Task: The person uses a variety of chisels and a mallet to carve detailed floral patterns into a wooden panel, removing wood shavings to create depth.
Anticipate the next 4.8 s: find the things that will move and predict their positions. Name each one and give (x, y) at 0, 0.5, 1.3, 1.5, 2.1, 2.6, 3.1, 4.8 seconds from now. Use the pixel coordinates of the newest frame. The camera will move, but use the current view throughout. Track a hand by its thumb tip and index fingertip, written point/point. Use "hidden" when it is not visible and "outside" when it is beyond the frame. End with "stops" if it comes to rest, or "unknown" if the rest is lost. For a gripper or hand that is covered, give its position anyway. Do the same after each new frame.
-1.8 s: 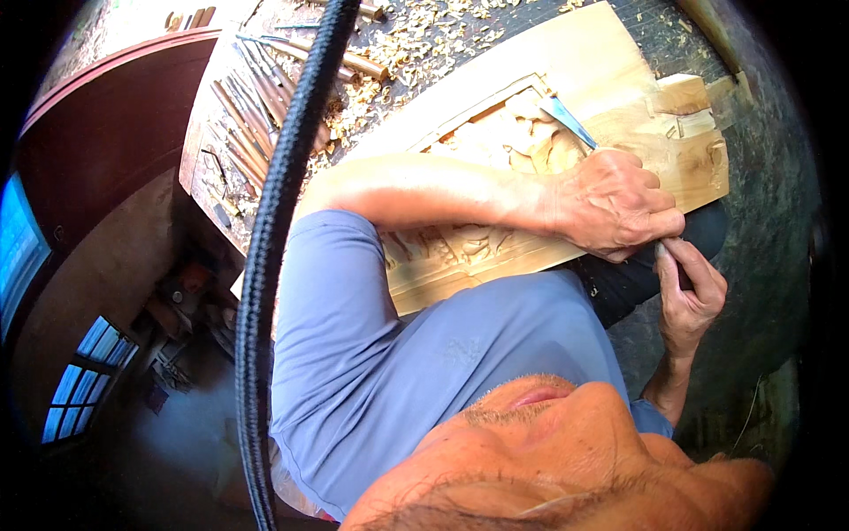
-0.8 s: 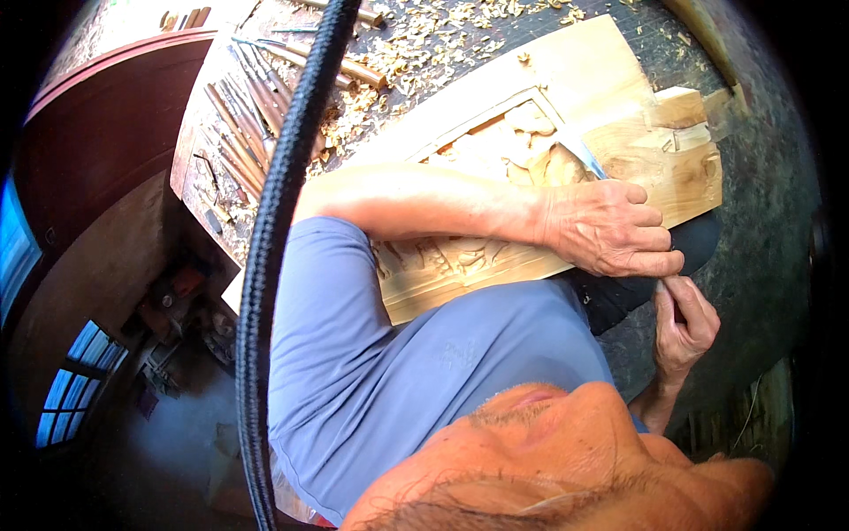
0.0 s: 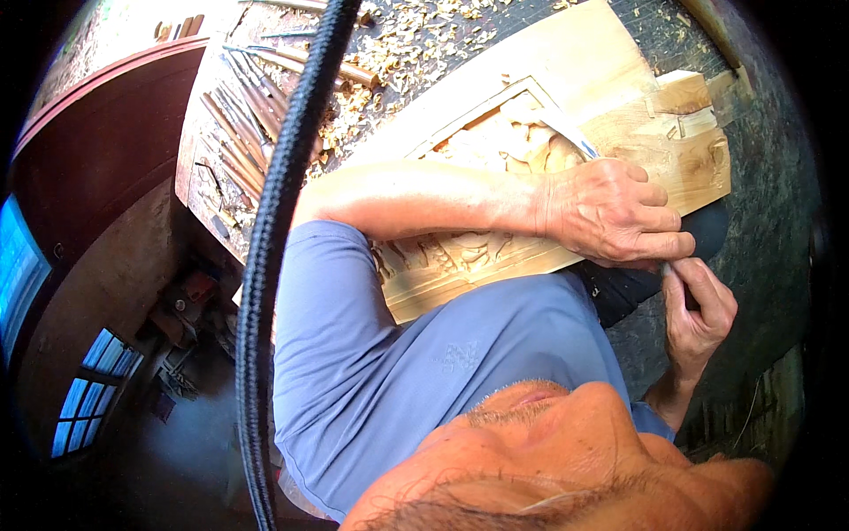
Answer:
wide flat chisel with wooden handle: (590, 151) (589, 153) (579, 137) (583, 148) (585, 143) (598, 144) (587, 154) (588, 144)
left hand: (656, 262)/(682, 245) (655, 247)/(668, 240) (652, 235)/(657, 226) (651, 238)/(658, 230) (651, 238)/(670, 233) (662, 238)/(671, 230) (650, 245)/(669, 240) (646, 238)/(653, 225)
right hand: (666, 267)/(669, 260) (666, 265)/(667, 256) (656, 249)/(660, 241) (657, 254)/(661, 250) (659, 255)/(661, 246) (666, 254)/(669, 246) (660, 260)/(662, 250) (658, 244)/(662, 235)

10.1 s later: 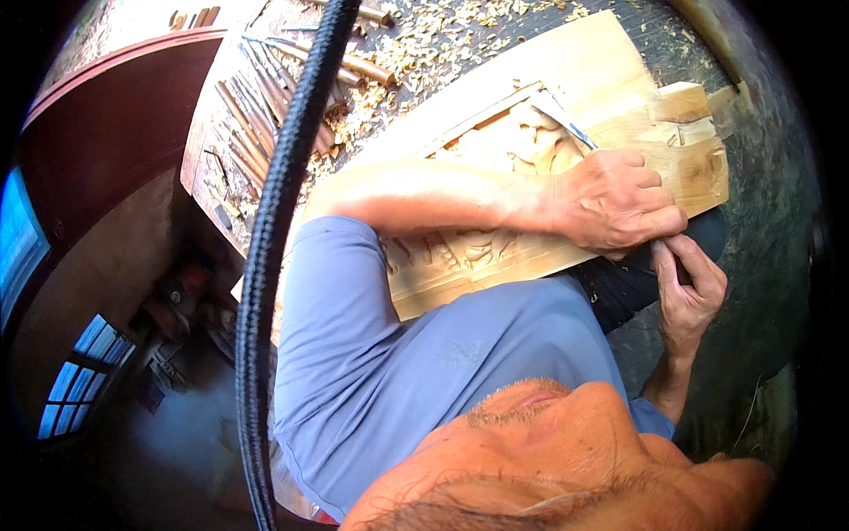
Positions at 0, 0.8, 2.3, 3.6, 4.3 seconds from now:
wide flat chisel with wooden handle: (586, 142) (706, 174) (604, 166) (566, 170) (368, 83)
left hand: (648, 236)/(671, 228) (533, 164)/(544, 113) (582, 209)/(576, 147) (551, 248)/(566, 233) (505, 194)/(472, 138)
right hand: (660, 244)/(664, 235) (695, 236)/(706, 219) (659, 242)/(656, 208) (625, 244)/(622, 213) (415, 83)/(404, 69)

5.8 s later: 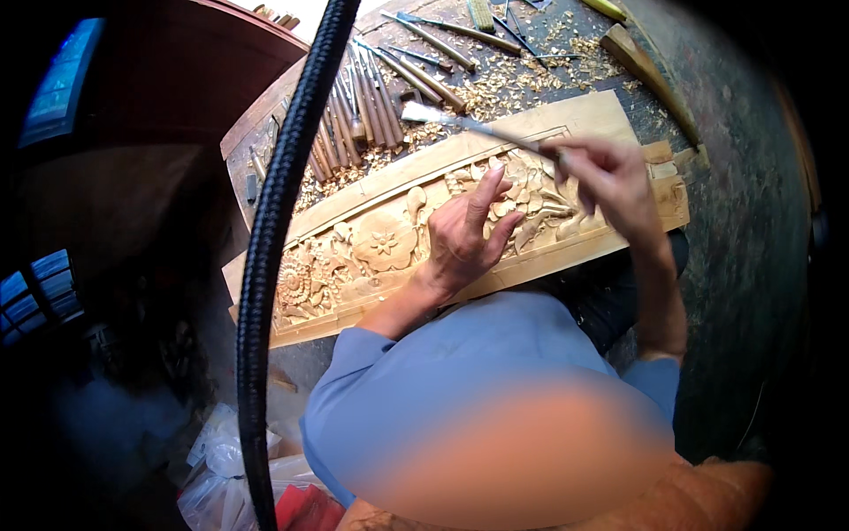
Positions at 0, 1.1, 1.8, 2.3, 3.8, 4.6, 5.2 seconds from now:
wide flat chisel with wooden handle: (504, 135) (560, 275) (584, 230) (519, 253) (665, 217) (496, 190) (494, 185)
left hand: (519, 212)/(501, 164) (557, 239)/(563, 212) (572, 292)/(578, 209) (529, 225)/(514, 184) (594, 337)/(606, 311) (522, 240)/(523, 187) (515, 229)/(517, 180)
right hand: (565, 155)/(541, 142) (548, 269)/(550, 243) (582, 238)/(595, 208) (485, 253)/(486, 226) (654, 215)/(668, 193) (463, 209)/(480, 181) (465, 205)/(484, 184)

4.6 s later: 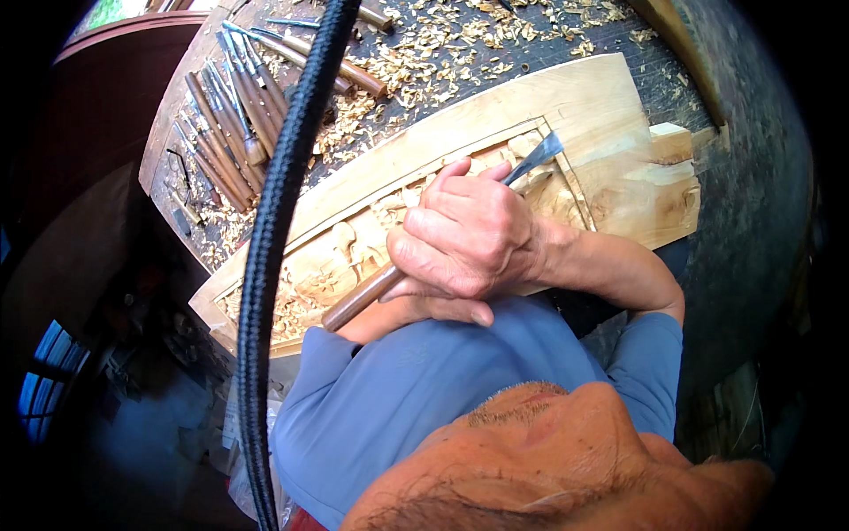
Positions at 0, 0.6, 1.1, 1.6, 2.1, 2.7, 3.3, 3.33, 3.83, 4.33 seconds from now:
wide flat chisel with wooden handle: (444, 232) (441, 224) (436, 219) (429, 208) (426, 199) (442, 213) (439, 221) (440, 221) (434, 213) (427, 203)
left hand: (478, 310)/(486, 200) (468, 303)/(478, 188) (459, 315)/(472, 192) (463, 312)/(478, 186) (454, 309)/(471, 180) unknown
right hand: (399, 275)/(417, 237) (401, 269)/(424, 240) (392, 275)/(420, 235) (382, 267)/(404, 224) (381, 252)/(401, 210) (389, 249)/(414, 226) (395, 282)/(428, 245) (395, 282)/(428, 245) (387, 277)/(418, 237) (379, 269)/(403, 224)

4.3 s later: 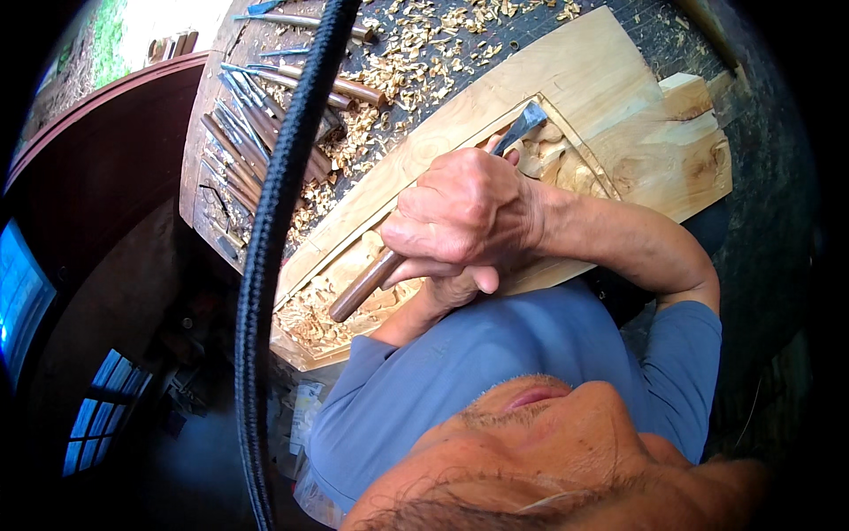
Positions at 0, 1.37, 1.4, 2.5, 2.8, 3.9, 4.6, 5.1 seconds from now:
wide flat chisel with wooden handle: (440, 210) (453, 222) (451, 224) (450, 199) (457, 219) (451, 203) (457, 220) (462, 219)
right hand: (403, 276)/(419, 233) (422, 288)/(447, 249) (420, 289)/(447, 249) (411, 265)/(432, 221) (428, 278)/(445, 249) (417, 278)/(437, 230) (434, 287)/(457, 251) (436, 289)/(459, 244)

